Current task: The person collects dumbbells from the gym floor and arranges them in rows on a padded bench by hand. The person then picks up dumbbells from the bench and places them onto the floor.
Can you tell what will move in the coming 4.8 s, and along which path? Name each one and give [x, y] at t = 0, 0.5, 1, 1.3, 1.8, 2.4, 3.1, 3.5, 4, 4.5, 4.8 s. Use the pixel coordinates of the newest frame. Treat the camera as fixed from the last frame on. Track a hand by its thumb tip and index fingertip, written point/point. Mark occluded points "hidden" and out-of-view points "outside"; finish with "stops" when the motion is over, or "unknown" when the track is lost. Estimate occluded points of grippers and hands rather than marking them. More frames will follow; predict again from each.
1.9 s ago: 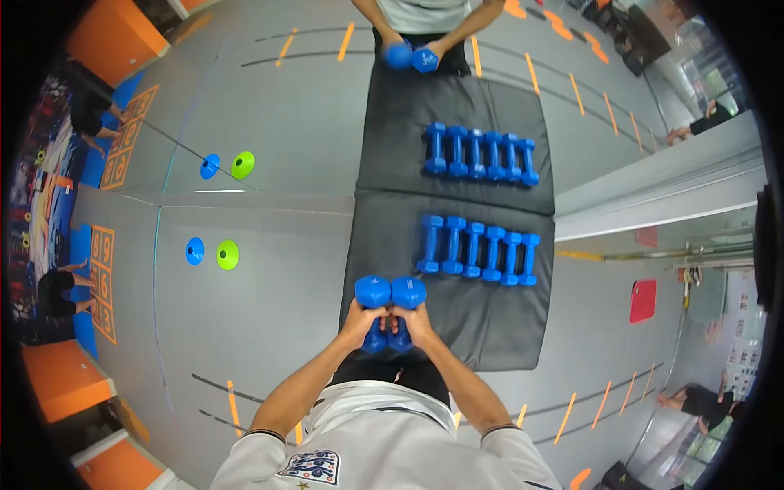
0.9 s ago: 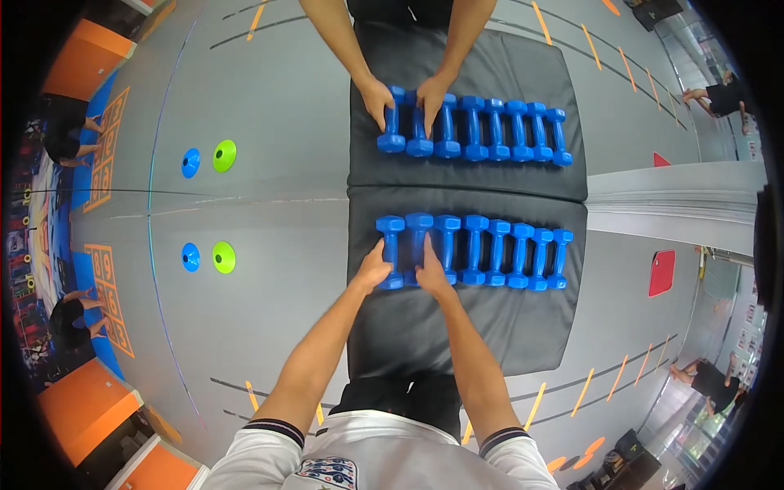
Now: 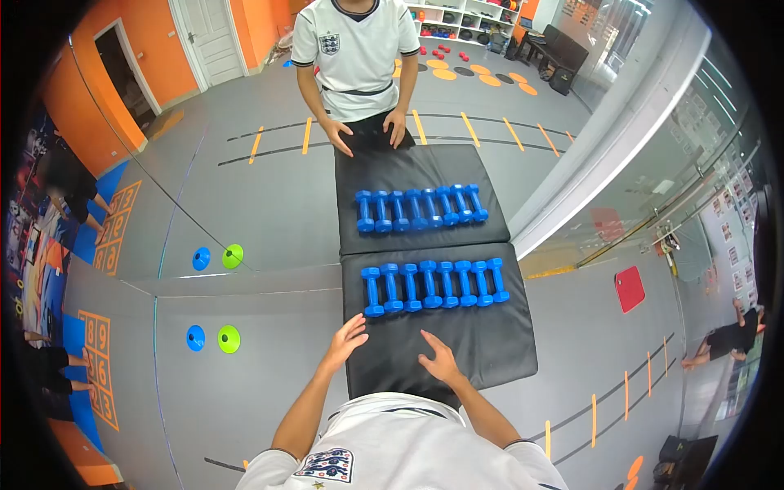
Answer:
left hand: [366, 337]/[361, 316] [423, 394]/[426, 373] [525, 450]/[529, 434] [573, 488]/[574, 479] outside outside unknown
right hand: [422, 357]/[424, 332] [471, 425]/[482, 404] [528, 480]/[537, 469] outside outside outside unknown

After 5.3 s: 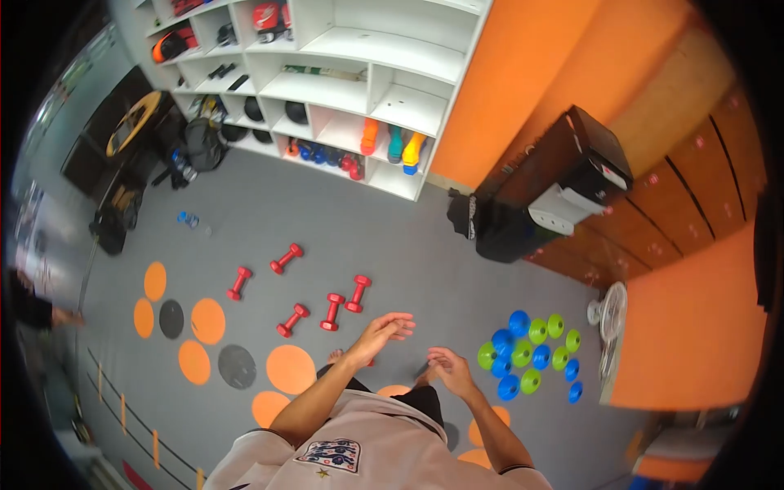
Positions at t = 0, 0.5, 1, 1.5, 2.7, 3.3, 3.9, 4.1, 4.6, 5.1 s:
red dumbbell: [367, 350] [367, 350] [367, 350] [367, 350] [370, 348] [404, 342] [389, 461] outside outside outside
red dumbbell: [358, 293] [358, 293] [358, 293] [358, 293] [357, 294] [379, 312] [353, 425] [359, 474] outside outside
left hand: [401, 319]/[411, 315] [420, 317]/[417, 311] [364, 345]/[366, 340] [361, 357]/[365, 354] [359, 348]/[363, 352] [390, 343]/[393, 344] [391, 462]/[386, 460] outside outside outside
right hand: [433, 361]/[431, 349] [463, 314]/[453, 304] [407, 301]/[392, 287] [361, 291]/[341, 286] [358, 303]/[355, 301] [378, 323]/[376, 322] [370, 443]/[361, 444] outside outside outside

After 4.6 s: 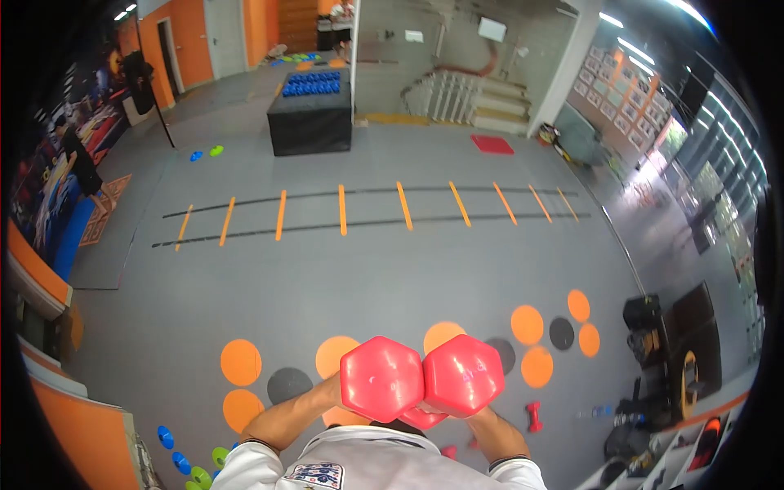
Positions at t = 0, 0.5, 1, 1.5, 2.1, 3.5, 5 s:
red dumbbell: [381, 382] [347, 247] [299, 148] [302, 99] [303, 74] [324, 75] [326, 83]
red dumbbell: [456, 381] [414, 243] [351, 155] [337, 112] [331, 85] [337, 90] [338, 99]
left hand: [392, 390]/[392, 383] [356, 238]/[354, 237] [298, 142]/[298, 143] [307, 93]/[307, 94] [304, 69]/[304, 69] [327, 70]/[327, 70] [323, 79]/[322, 83]
right hand: [419, 398]/[421, 375] [387, 236]/[381, 224] [318, 135]/[318, 132] [319, 92]/[318, 91] [315, 66]/[315, 67] [331, 71]/[331, 71] [332, 81]/[336, 80]

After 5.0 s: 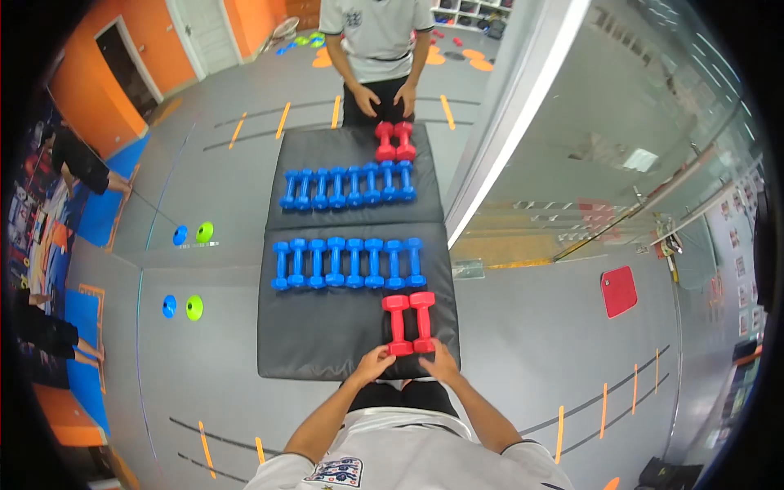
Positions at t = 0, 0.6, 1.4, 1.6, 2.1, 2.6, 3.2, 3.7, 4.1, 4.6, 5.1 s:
left hand: [394, 357]/[388, 348] [412, 423]/[411, 415] outside outside outside unknown
right hand: [420, 361]/[432, 338] [432, 443]/[450, 430] outside outside outside unknown

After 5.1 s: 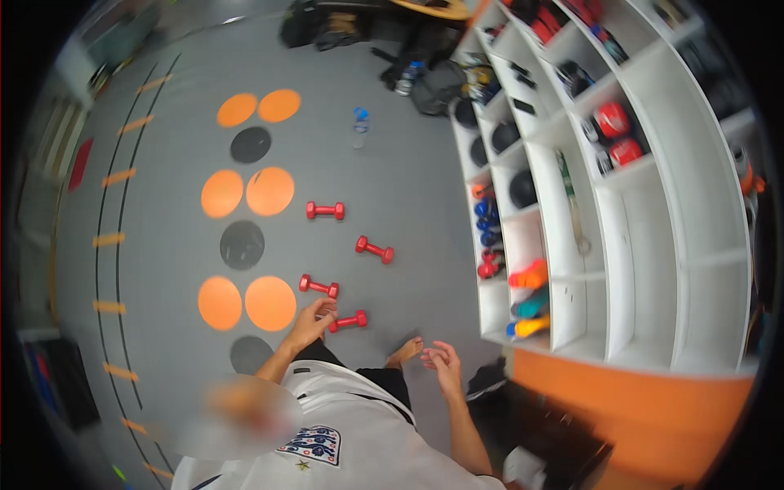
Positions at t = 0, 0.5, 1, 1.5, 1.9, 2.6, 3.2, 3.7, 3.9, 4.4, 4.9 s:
red dumbbell: [348, 321] [348, 321] [348, 321] [348, 321] [348, 321] [346, 323] [334, 336] [297, 413] [274, 479] outside outside
red dumbbell: [318, 287] [318, 287] [318, 287] [318, 287] [318, 287] [317, 290] [328, 305] [290, 375] [260, 444] [165, 489] hidden
left hand: [334, 313]/[334, 302] [380, 362]/[371, 351] [350, 369]/[343, 361] [345, 360]/[340, 357] [346, 328]/[345, 335] [340, 315]/[341, 321] [327, 330]/[327, 333] [300, 412]/[300, 413] [286, 485]/[281, 483] outside unknown
right hand: [433, 353]/[435, 343] [474, 291]/[469, 284] [426, 293]/[420, 288] [348, 300]/[344, 296] [323, 291]/[319, 284] [308, 296]/[311, 292] [319, 314]/[319, 310] [289, 397]/[287, 392] [272, 469]/[262, 464] outside unknown

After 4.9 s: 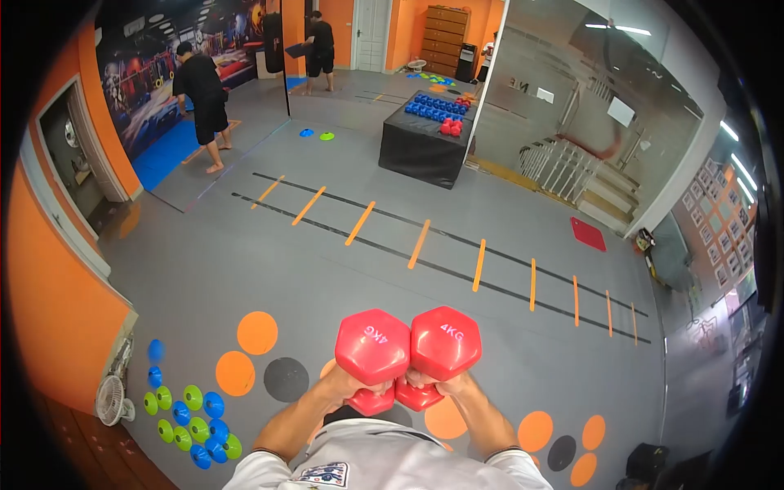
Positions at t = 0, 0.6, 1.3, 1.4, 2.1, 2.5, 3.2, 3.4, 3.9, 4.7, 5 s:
red dumbbell: [372, 358] [382, 157] [396, 95] [396, 88] [419, 77] [424, 77] [432, 81] [431, 89] [429, 106] [427, 118] [428, 115]
red dumbbell: [439, 354] [417, 154] [417, 92] [416, 86] [435, 79] [438, 83] [443, 84] [441, 93] [438, 110] stops
left hand: [386, 391]/[393, 369] [388, 170]/[394, 162] [401, 98]/[403, 95] [400, 90]/[403, 88] [423, 78]/[425, 78] [427, 77]/[429, 77] [434, 81]/[434, 82] [433, 89]/[433, 89] [432, 106]/[431, 106] [429, 116]/[425, 119] [428, 114]/[424, 116]
right hand: [414, 365]/[417, 353] [402, 157]/[407, 151] [408, 93]/[410, 92] [406, 87]/[409, 85] [427, 79]/[430, 77] [428, 83]/[431, 79] [438, 82]/[440, 83] [437, 91]/[438, 92] [436, 108]/[437, 109] [434, 117]/[440, 121] [436, 114]/[441, 115]

